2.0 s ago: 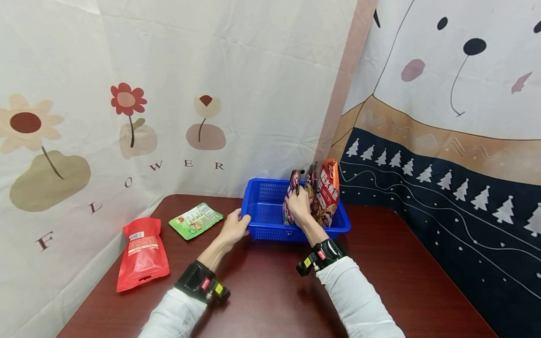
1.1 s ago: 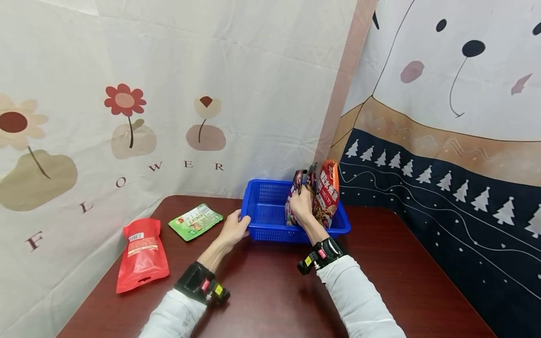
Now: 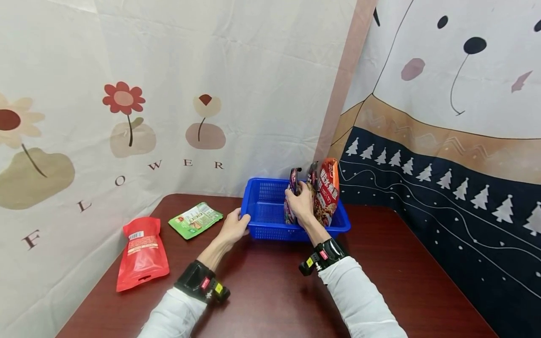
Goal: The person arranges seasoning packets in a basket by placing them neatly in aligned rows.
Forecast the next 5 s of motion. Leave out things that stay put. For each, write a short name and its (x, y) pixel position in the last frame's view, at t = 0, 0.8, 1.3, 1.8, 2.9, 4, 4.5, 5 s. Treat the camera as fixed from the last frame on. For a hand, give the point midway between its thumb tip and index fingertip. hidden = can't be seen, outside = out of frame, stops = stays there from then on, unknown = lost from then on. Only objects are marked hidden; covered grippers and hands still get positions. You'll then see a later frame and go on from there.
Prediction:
right hand: (294, 185) (297, 174) (300, 181) (293, 198) (296, 200) (298, 192) (299, 184) (295, 196)

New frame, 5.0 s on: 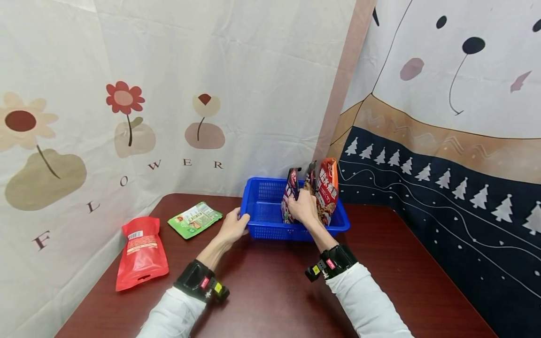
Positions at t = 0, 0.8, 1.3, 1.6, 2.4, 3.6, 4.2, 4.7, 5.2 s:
right hand: (294, 195) (296, 206) (297, 207) (292, 202) (295, 185) (297, 190) (295, 188) (295, 186) (291, 176)

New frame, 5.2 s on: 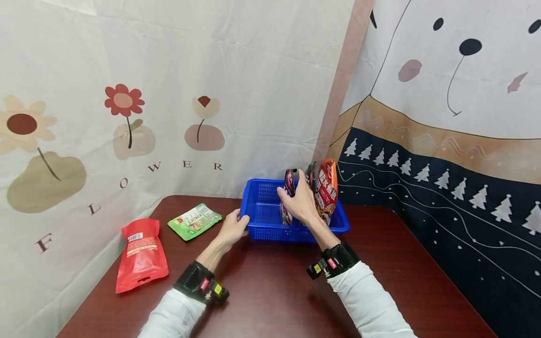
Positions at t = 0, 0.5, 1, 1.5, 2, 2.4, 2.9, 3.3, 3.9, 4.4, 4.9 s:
dark purple seasoning packet: (288, 195) (264, 201) stops
red dried chili pouch: (142, 255) (142, 255) (142, 255) (142, 255) (142, 255) (142, 255) (145, 251) (144, 251) (155, 242) (187, 228) (216, 227)
left hand: (249, 215) (248, 214) (231, 193) (201, 187) (166, 196) (154, 220) (152, 233) (150, 234) (162, 222) (198, 203) (230, 202)
right hand: (291, 177) (288, 177) (272, 185) (252, 216) (251, 227) (253, 228) (253, 228) (253, 228) (252, 227) (253, 228) (258, 223)

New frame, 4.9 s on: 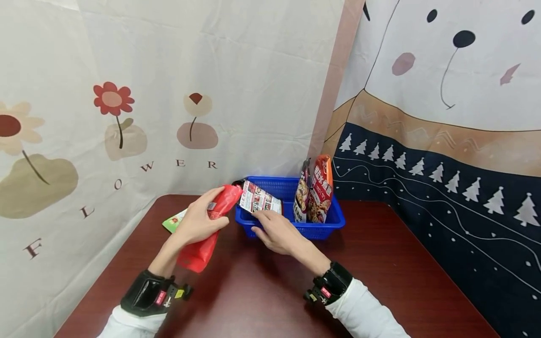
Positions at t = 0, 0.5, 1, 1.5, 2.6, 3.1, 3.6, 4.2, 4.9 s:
red dried chili pouch: (210, 228) (235, 226) (240, 234) (242, 236) (265, 201) (270, 186) (258, 190) (254, 191) (199, 168)
left hand: (225, 202) (249, 207) (259, 216) (263, 218) (236, 180) (246, 183) (261, 196) (258, 197) (206, 174)
right hand: (253, 222) (272, 210) (268, 216) (267, 220) (282, 203) (271, 210) (263, 216) (260, 219) (265, 202)

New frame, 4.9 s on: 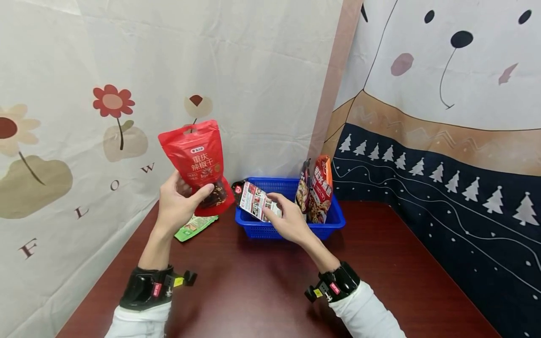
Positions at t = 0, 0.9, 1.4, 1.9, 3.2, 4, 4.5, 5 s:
dark purple seasoning packet: (258, 202) (258, 199) (259, 199) (259, 197) (284, 193) stops
right hand: (265, 202) (240, 197) (246, 204) (259, 206) (290, 190) (290, 193) (290, 193) (290, 188)

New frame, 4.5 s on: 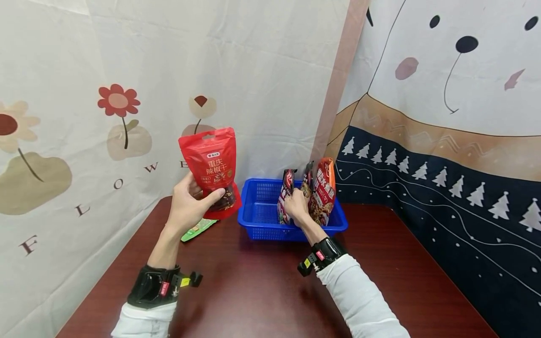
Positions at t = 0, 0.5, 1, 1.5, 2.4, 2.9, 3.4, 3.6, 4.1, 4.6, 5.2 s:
red dried chili pouch: (212, 173) (212, 173) (212, 173) (212, 173) (212, 172) (211, 173) (213, 174) (215, 174) (229, 184) (246, 196) (249, 201)
left hand: (216, 179) (216, 179) (216, 179) (216, 179) (216, 179) (216, 179) (217, 180) (219, 181) (231, 189) (244, 203) (247, 208)
right hand: (293, 194) (293, 190) (288, 194) (286, 204) (289, 201) (286, 194) (289, 181) (290, 175) (280, 165) (265, 169) (263, 183)

